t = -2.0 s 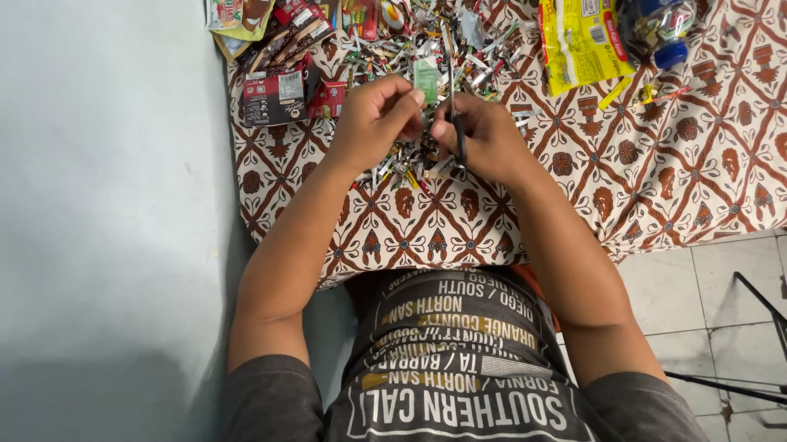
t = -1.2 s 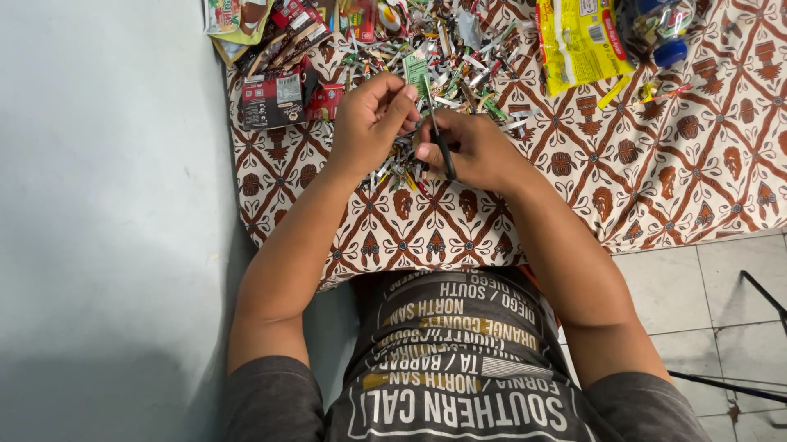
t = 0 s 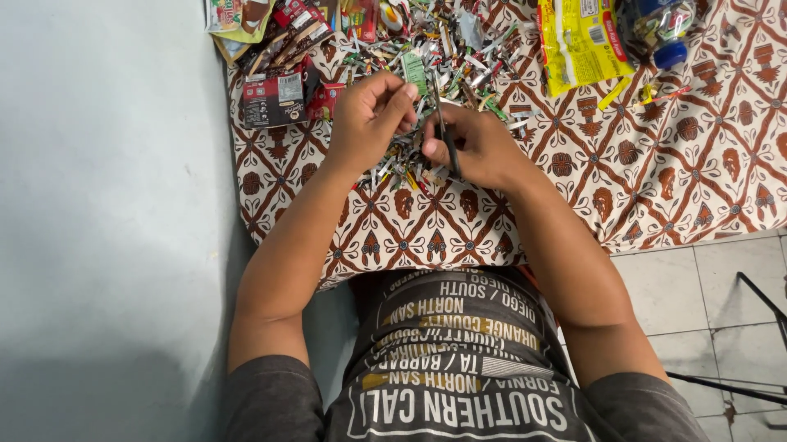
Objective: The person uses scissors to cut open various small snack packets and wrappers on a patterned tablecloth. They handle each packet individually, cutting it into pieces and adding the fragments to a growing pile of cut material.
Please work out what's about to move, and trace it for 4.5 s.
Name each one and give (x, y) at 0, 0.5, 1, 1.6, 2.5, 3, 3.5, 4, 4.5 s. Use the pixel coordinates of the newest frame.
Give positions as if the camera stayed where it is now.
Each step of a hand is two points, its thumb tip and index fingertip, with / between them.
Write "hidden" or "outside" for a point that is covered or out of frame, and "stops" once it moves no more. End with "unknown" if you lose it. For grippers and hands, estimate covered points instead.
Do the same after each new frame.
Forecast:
left hand: (415, 92)/(416, 107) (418, 94)/(417, 110) (425, 103)/(420, 119) (413, 90)/(415, 109) (418, 92)/(420, 105) (416, 103)/(414, 123) (415, 101)/(412, 121) (415, 110)/(406, 130) (413, 98)/(413, 117)
right hand: (425, 149)/(428, 147) (417, 155)/(426, 154) (418, 154)/(428, 147) (423, 157)/(427, 155) (418, 159)/(428, 155) stops

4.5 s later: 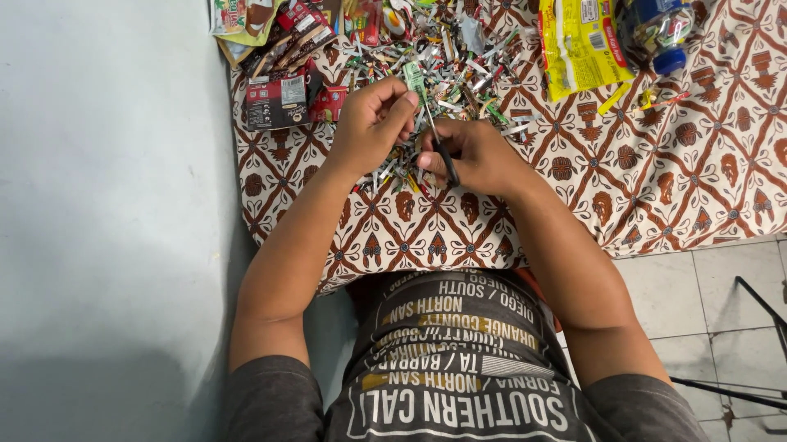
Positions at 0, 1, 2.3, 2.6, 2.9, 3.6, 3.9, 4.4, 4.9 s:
black-handled scissors: (435, 135) (435, 133) (436, 132) (436, 134) (436, 134) (437, 131) (435, 132) (458, 109) (434, 136)
green wrapper piece: (414, 80) (417, 84) (412, 74) (417, 77) (417, 76) (419, 73) (418, 79) (431, 113) (410, 76)
left hand: (415, 101)/(414, 120) (414, 98)/(416, 120) (415, 95)/(415, 111) (421, 101)/(418, 118) (420, 99)/(421, 114) (419, 97)/(424, 113) (418, 103)/(421, 120) (422, 124)/(425, 141) (415, 100)/(414, 121)
right hand: (418, 164)/(429, 162) (411, 163)/(423, 160) (423, 159)/(425, 161) (422, 161)/(425, 161) (418, 162)/(426, 162) (412, 155)/(424, 159) (411, 157)/(423, 160) (432, 126)/(435, 136) (419, 162)/(425, 165)

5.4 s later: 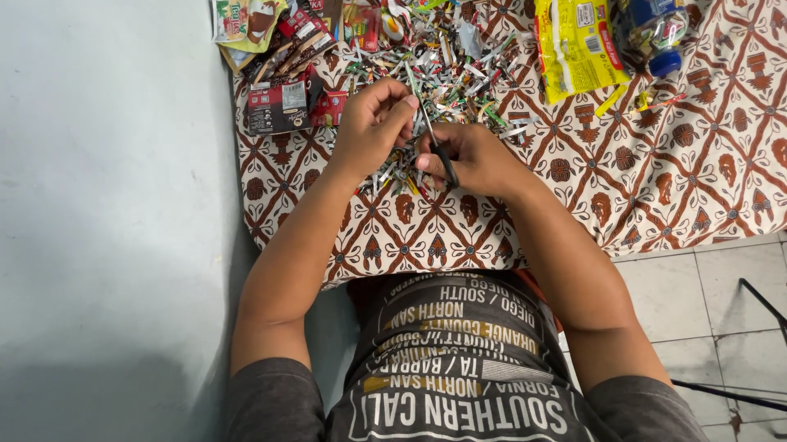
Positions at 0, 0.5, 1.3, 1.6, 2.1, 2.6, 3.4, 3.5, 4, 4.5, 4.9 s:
black-handled scissors: (433, 136) (431, 140) (450, 114) (451, 106) (454, 102) (432, 116) (455, 91) (451, 88) (469, 80) (433, 121) (428, 139)
green wrapper piece: (411, 80) (407, 85) (425, 121) hidden hidden hidden hidden hidden hidden hidden hidden
white wrapper strip: hidden hidden hidden hidden hidden hidden hidden hidden (444, 126) (407, 93) (395, 88)
left hand: (415, 104)/(416, 114) (414, 108)/(412, 122) (421, 135)/(421, 141) (400, 110)/(398, 110) (411, 101)/(403, 85) (429, 123)/(439, 101) (445, 186)/(437, 167) (444, 186)/(436, 168) (439, 137)/(438, 138) (405, 90)/(410, 101) (395, 83)/(400, 100)
right hand: (417, 164)/(427, 165) (417, 170)/(426, 171) (422, 132)/(429, 131) (419, 133)/(433, 118) (427, 131)/(446, 104) (426, 147)/(434, 115) (440, 123)/(454, 91) (435, 120)/(449, 89) (451, 107)/(465, 79) (428, 157)/(431, 123) (429, 169)/(427, 150)

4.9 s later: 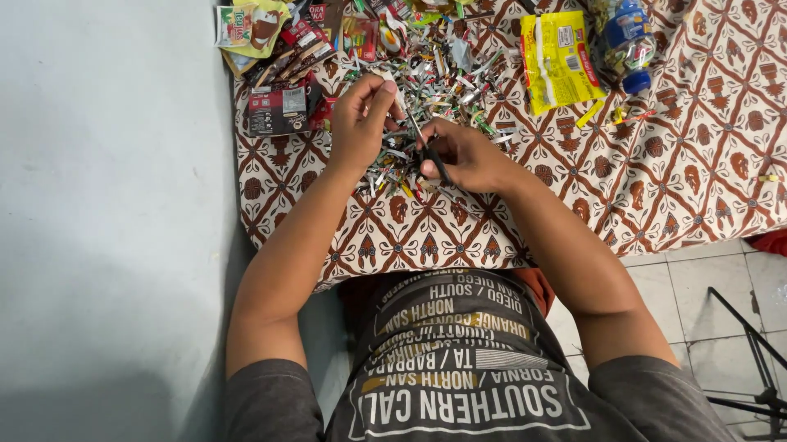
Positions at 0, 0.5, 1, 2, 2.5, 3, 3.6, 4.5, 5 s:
black-handled scissors: (423, 141) (423, 141) (423, 140) (428, 136) (426, 139) (429, 139) (431, 135) (454, 103) (455, 99)
white wrapper strip: (393, 92) (395, 90) (401, 99) (404, 87) (402, 94) (409, 105) (411, 113) hidden hidden
left hand: (393, 87)/(398, 104) (396, 91)/(400, 106) (391, 88)/(400, 72) (410, 107)/(413, 119) (407, 113)/(410, 125) (410, 125)/(412, 137) (406, 133)/(400, 151) (399, 104)/(390, 119) (403, 117)/(399, 117)
right hand: (424, 169)/(421, 153) (422, 169)/(421, 153) (422, 168)/(421, 152) (417, 162)/(418, 145) (419, 165)/(420, 149) (419, 163)/(421, 150) (419, 160)/(420, 146) (438, 116)/(447, 106) (437, 116)/(450, 100)

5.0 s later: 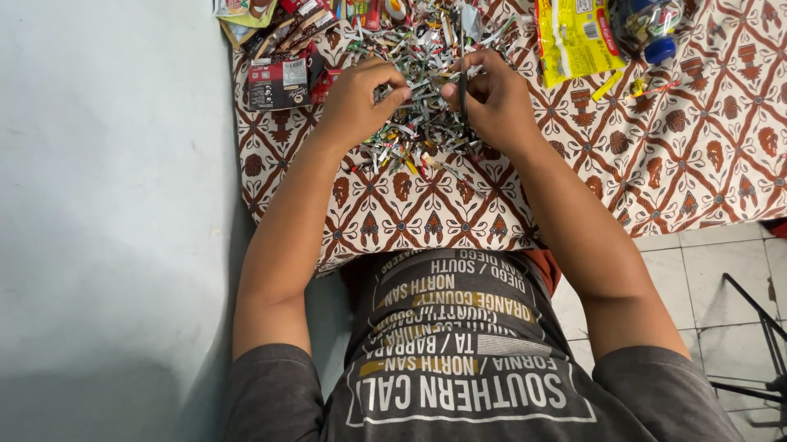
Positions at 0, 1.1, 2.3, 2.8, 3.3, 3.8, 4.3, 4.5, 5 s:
black-handled scissors: (462, 71) (456, 72) (369, 91) (434, 63) (428, 80) (426, 78) (444, 64) (457, 53) (469, 39)
red snack wrapper with blue logo: (325, 85) hidden (293, 88) (355, 81) (386, 85) (408, 78) (406, 54) (413, 59) (423, 70)
left hand: (407, 92)/(404, 92) (361, 62)/(340, 62) (284, 84)/(280, 99) (354, 49)/(332, 70) (369, 48)/(364, 74) (387, 57)/(382, 75) (384, 59)/(382, 64) (392, 69)/(385, 76) (409, 83)/(404, 86)
right hand: (443, 90)/(457, 73) (439, 95)/(452, 75) (356, 106)/(363, 94) (418, 81)/(429, 65) (411, 106)/(419, 74) (419, 110)/(419, 73) (428, 97)/(437, 63) (435, 81)/(446, 45) (449, 67)/(458, 31)

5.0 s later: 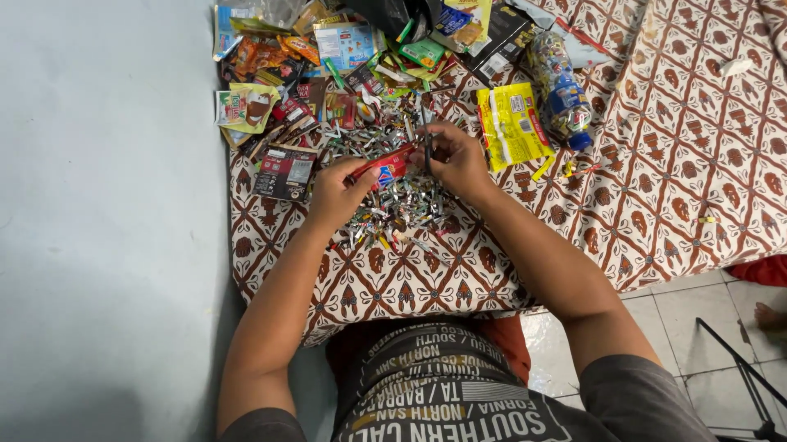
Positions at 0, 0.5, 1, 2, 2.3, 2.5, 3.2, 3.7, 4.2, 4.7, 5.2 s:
black-handled scissors: (427, 135) (434, 139) (420, 155) (402, 187) (401, 192) (399, 192) (400, 192) (398, 190) (401, 188) (402, 185) (412, 164)
red snack wrapper with blue logo: (385, 169) (392, 163) (374, 145) (378, 154) (375, 155) (375, 155) (377, 154) (375, 152) (387, 161) (390, 163) (388, 169)
left hand: (379, 170)/(376, 171) (384, 178)/(382, 185) (373, 167)/(375, 166) (365, 163)/(361, 156) (371, 161)/(370, 156) (372, 161)/(371, 159) (373, 164)/(375, 167) (371, 163)/(375, 172) (384, 171)/(384, 182) (389, 176)/(389, 185) (382, 170)/(389, 181)
right hand: (412, 157)/(418, 130) (410, 159)/(419, 133) (401, 175)/(406, 159) (394, 212)/(398, 205) (394, 213)/(400, 206) (394, 215)/(400, 208) (393, 214)/(398, 210) (392, 216)/(398, 211) (391, 208)/(397, 202) (388, 207)/(397, 201) (392, 189)/(398, 168)

